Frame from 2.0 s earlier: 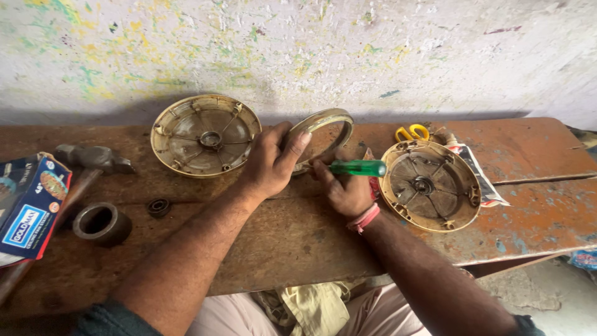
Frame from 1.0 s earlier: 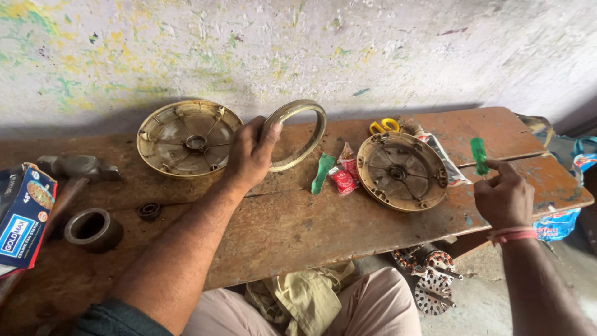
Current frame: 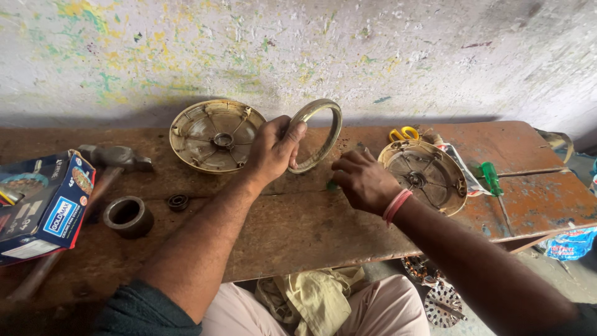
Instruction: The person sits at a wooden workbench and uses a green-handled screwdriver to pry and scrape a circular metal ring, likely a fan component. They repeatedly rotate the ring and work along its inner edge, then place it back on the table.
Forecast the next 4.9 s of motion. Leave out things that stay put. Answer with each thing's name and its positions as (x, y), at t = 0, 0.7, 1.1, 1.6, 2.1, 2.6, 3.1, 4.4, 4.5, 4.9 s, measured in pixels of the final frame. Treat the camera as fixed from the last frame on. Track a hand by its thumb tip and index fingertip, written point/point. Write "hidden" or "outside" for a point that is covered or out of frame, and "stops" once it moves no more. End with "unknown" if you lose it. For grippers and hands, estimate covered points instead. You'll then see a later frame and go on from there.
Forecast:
green sandpaper piece: (333, 183) hidden hidden hidden hidden hidden hidden (317, 151) (318, 143) hidden
right hand: (342, 179)/(333, 176) (324, 162)/(322, 153) (330, 165)/(324, 153) (318, 176)/(308, 164) (303, 174)/(295, 170) (293, 175)/(289, 174) (294, 186)/(290, 180) (326, 169)/(314, 154) (331, 162)/(323, 149) (311, 171)/(304, 160)

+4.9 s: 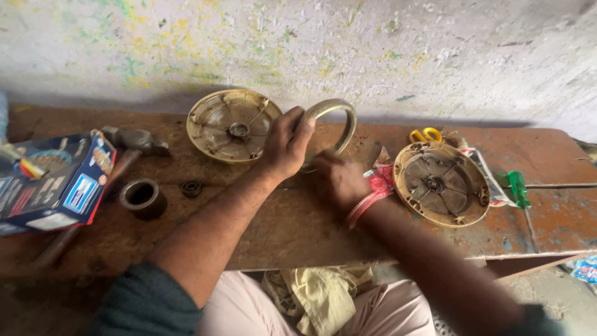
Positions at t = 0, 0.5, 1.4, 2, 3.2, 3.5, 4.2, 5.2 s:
metal ring: (326, 135) (324, 132) (328, 127) (326, 132) (328, 139) (332, 133) (340, 137) (326, 138)
left hand: (312, 119)/(303, 133) (310, 116)/(301, 131) (318, 128)/(320, 130) (333, 100)/(324, 99) (353, 105)/(337, 101) (349, 104)/(334, 108) (358, 104)/(342, 102) (337, 104)/(322, 108)
right hand: (322, 167)/(315, 155) (306, 169)/(301, 160) (342, 156)/(338, 149) (334, 161)/(334, 156) (349, 163)/(348, 150) (315, 175)/(304, 165) (346, 159)/(341, 151) (329, 158)/(325, 155)

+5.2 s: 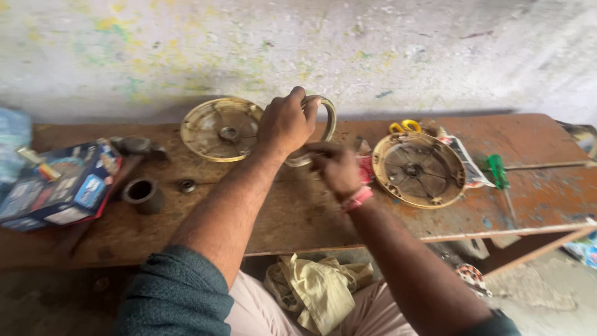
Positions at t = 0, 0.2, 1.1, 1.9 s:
metal ring: (310, 132) (298, 140) (314, 156) (304, 189)
green sandpaper piece: hidden (347, 138) (352, 134) (334, 153)
left hand: (317, 100)/(305, 105) (291, 117)/(284, 124) (314, 170)/(306, 170) (308, 176)/(301, 167)
right hand: (316, 150)/(312, 148) (352, 146)/(352, 140) (353, 143)/(356, 139) (347, 152)/(341, 156)

